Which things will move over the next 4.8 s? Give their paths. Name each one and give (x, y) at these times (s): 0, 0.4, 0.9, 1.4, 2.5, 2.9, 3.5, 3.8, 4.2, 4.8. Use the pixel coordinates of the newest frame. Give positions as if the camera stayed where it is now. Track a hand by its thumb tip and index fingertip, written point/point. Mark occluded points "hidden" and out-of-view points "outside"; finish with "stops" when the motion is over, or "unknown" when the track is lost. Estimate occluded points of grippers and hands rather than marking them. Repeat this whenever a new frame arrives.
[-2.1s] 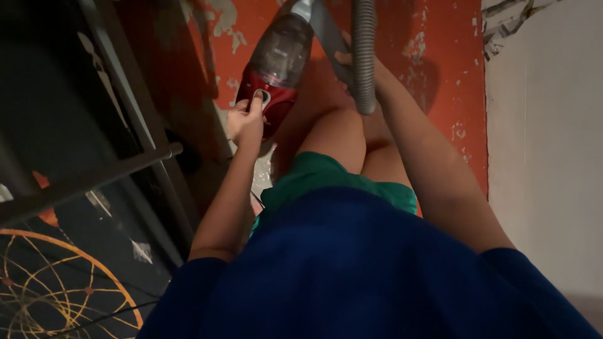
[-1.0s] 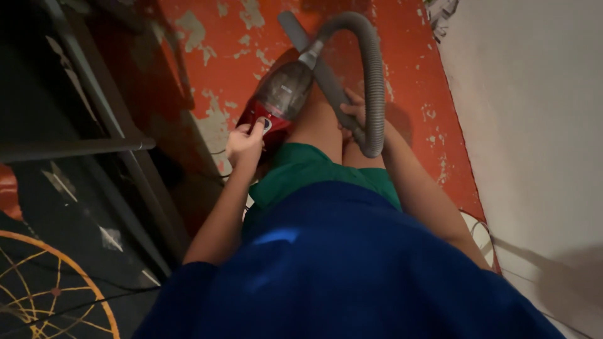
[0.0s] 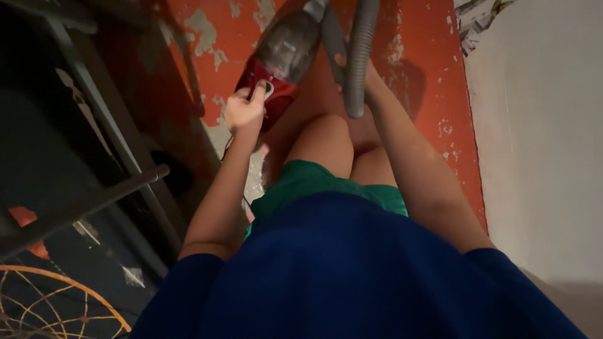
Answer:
red handheld vacuum cleaner with grey hose: (281, 63) (289, 75) (297, 123) (314, 94) (338, 24) (340, 31) (353, 12) (357, 18) (364, 31) (361, 47)
left hand: (263, 81)/(261, 102) (271, 95)/(268, 113) (275, 142)/(272, 153) (291, 113)/(285, 127) (317, 37)/(310, 60) (317, 42)/(312, 64) (333, 23)/(326, 44) (337, 28)/(332, 49) (344, 43)/(335, 66) (336, 58)/(325, 73)
right hand: (334, 58)/(345, 36) (348, 77)/(354, 51) (362, 142)/(370, 120) (362, 107)/(376, 88) (389, 17)/(386, 19) (391, 27)/(390, 30) (402, 13)/(398, 18) (403, 26)/(399, 28) (410, 35)/(407, 29) (420, 60)/(420, 49)

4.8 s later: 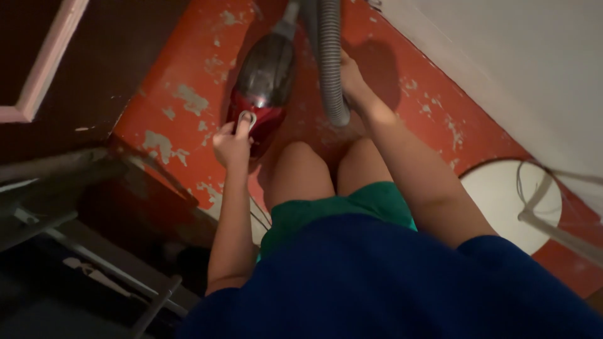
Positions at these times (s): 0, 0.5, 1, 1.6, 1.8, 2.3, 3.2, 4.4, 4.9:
red handheld vacuum cleaner with grey hose: (263, 88) (294, 124) (322, 131) (380, 146) (407, 148) (430, 163) (447, 181) (342, 147) (298, 154)
left hand: (246, 114)/(249, 128) (272, 150)/(271, 164) (297, 156)/(289, 170) (354, 161)/(333, 166) (377, 162)/(348, 165) (409, 172)/(379, 172) (436, 192)/(406, 187) (316, 165)/(295, 174) (277, 177)/(264, 188)
right hand: (323, 60)/(319, 48) (359, 109)/(367, 83) (387, 135)/(384, 133) (439, 187)/(450, 167) (450, 199)/(461, 182) (465, 222)/(477, 209) (490, 246)/(500, 236) (415, 189)/(421, 168) (385, 190)/(389, 163)

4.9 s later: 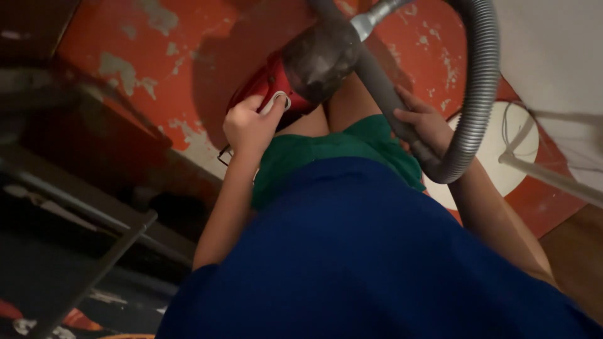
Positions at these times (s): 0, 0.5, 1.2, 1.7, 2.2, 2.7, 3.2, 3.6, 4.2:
red handheld vacuum cleaner with grey hose: (306, 73) (281, 96) (229, 131) (212, 163) (217, 173) (213, 184) (208, 198) (202, 192) (201, 181)
left hand: (283, 96)/(267, 112) (262, 118)/(248, 142) (230, 162)/(239, 177) (222, 196)/(233, 198) (228, 201)/(239, 205) (225, 214)/(240, 216) (218, 221)/(235, 219) (209, 214)/(224, 213) (206, 206)/(222, 207)
right hand: (398, 112)/(401, 89) (379, 117)/(379, 92) (305, 117)/(297, 86) (274, 139)/(263, 111) (283, 145)/(271, 118) (274, 142)/(262, 128) (205, 148)/(201, 137) unknown

